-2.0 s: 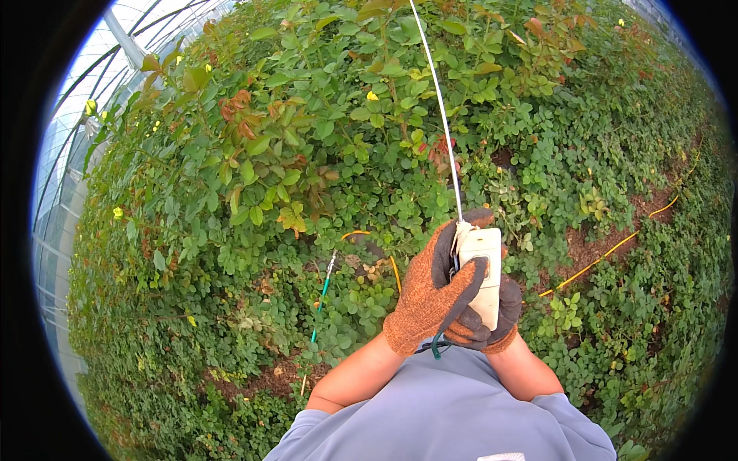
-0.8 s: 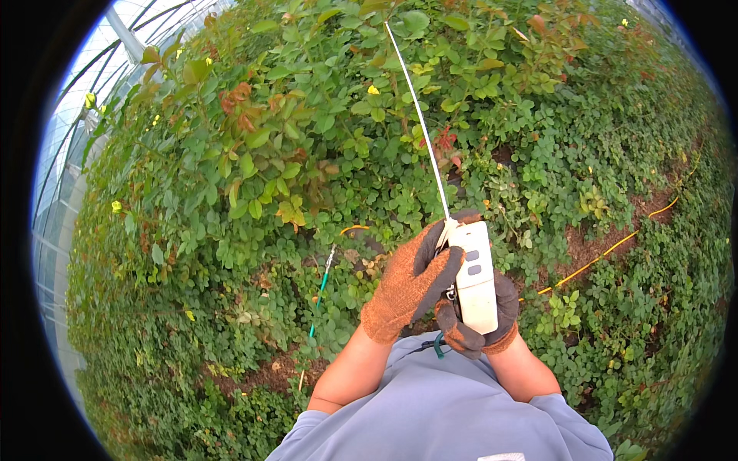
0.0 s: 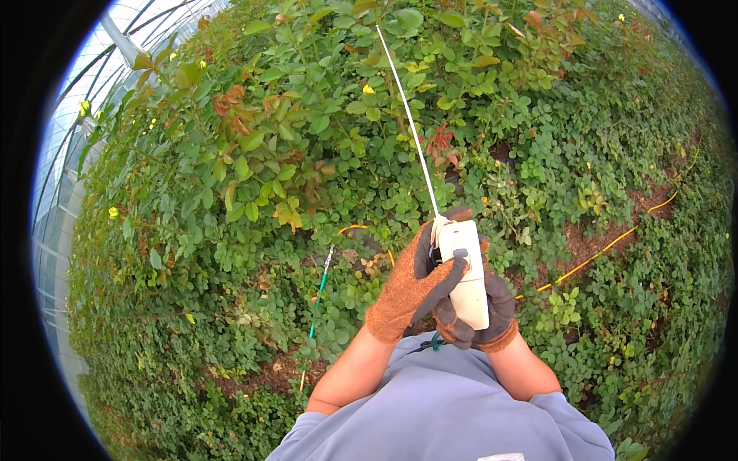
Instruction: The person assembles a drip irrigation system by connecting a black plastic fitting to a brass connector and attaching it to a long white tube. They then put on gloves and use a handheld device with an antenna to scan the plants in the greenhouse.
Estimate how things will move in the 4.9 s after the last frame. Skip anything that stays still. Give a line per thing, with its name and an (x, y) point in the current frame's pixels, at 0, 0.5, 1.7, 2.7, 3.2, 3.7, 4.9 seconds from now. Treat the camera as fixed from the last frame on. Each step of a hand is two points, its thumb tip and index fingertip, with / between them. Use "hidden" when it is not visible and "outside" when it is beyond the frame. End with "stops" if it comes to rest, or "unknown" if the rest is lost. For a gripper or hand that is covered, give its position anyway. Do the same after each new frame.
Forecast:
white remote control with antenna and green lanyard: (465, 274) (462, 275) (459, 285) (340, 382) (344, 379) (346, 376) (439, 330)
left hand: (465, 259)/(462, 216) (463, 269)/(456, 216) (447, 278)/(444, 235) (327, 384)/(342, 364) (333, 376)/(351, 361) (338, 373)/(350, 365) (428, 299)/(457, 297)
right hand: (498, 269)/(450, 255) (492, 273)/(447, 262) (481, 288)/(443, 256) (338, 280)/(342, 277) (335, 256)/(334, 250) (340, 250)/(338, 243) (453, 355)/(445, 344)

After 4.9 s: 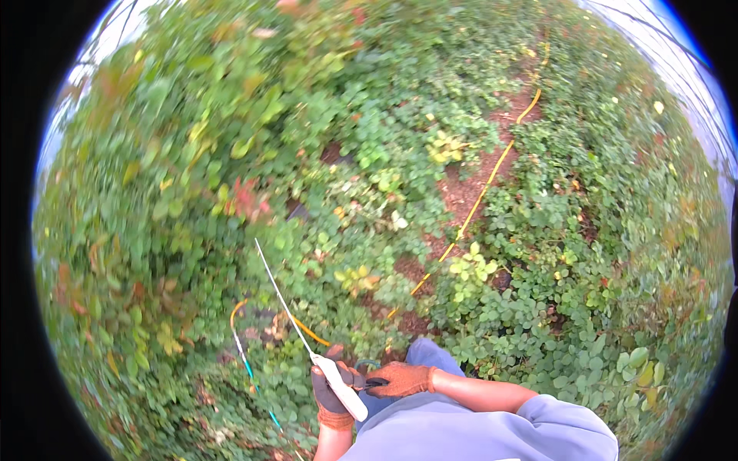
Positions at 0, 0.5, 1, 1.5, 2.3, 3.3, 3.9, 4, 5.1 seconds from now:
white remote control with antenna and green lanyard: (339, 387) (464, 182) (554, 143) (554, 67) (544, 21) (559, 30) (572, 44) (569, 47) (565, 41)
left hand: (308, 366)/(337, 346) (459, 145)/(464, 157) (556, 120)/(555, 124) (520, 4)/(520, 10) outside (554, 19)/(553, 22) (542, 12)/(539, 14) (540, 7)/(537, 8) (553, 14)/(547, 17)
right hand: (376, 393)/(365, 384) (500, 239)/(490, 234) (548, 149)/(543, 151) (548, 78)/(542, 81) (540, 31)/(534, 34) (558, 31)/(554, 31) (571, 43)/(571, 44) (570, 47)/(570, 47) (565, 37)/(560, 39)

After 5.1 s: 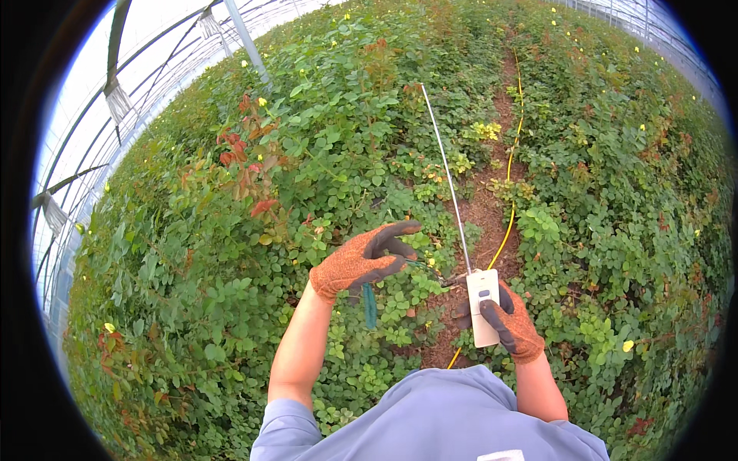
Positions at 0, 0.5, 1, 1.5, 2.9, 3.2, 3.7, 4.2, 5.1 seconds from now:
white remote control with antenna and green lanyard: (484, 307) (478, 309) (483, 310) (480, 319) (471, 331) (475, 329) (474, 333) (480, 338) (478, 362)
left hand: (404, 261)/(413, 230) (469, 291)/(473, 266) (472, 292)/(477, 270) (473, 276)/(479, 272) (444, 272)/(452, 259) (458, 292)/(466, 275) (453, 296)/(464, 288) (460, 305)/(470, 298) (324, 263)/(336, 256)
right hand: (481, 302)/(475, 286) (478, 295)/(467, 286) (482, 295)/(471, 287) (478, 302)/(470, 290) (467, 312)/(455, 309) (477, 308)/(462, 306) (470, 318)/(460, 307) (475, 326)/(468, 313) (469, 361)/(466, 347)

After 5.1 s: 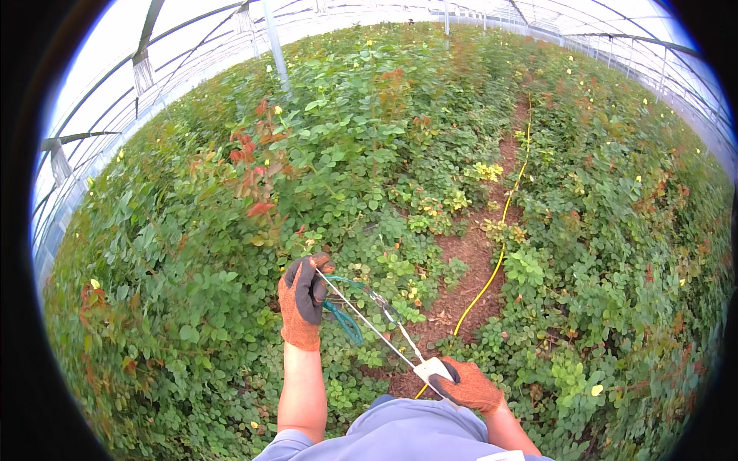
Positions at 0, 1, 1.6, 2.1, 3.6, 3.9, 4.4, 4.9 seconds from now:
white remote control with antenna and green lanyard: (438, 379) (366, 407) (275, 401) (231, 368) (229, 349) (237, 345) (253, 367) (260, 387)
left hand: (311, 263)/(322, 259) (286, 359)/(269, 339) (258, 404)/(247, 386) (251, 436)/(254, 430) (231, 374)/(231, 364) (232, 371)/(234, 366) (227, 371)/(230, 368) (227, 383)/(233, 382)
right hand: (431, 379)/(431, 367) (362, 397)/(363, 400) (265, 391)/(271, 391) (220, 348)/(222, 362) (219, 326)/(229, 359) (226, 322)/(233, 355) (245, 363)/(247, 365) (261, 389)/(263, 392)

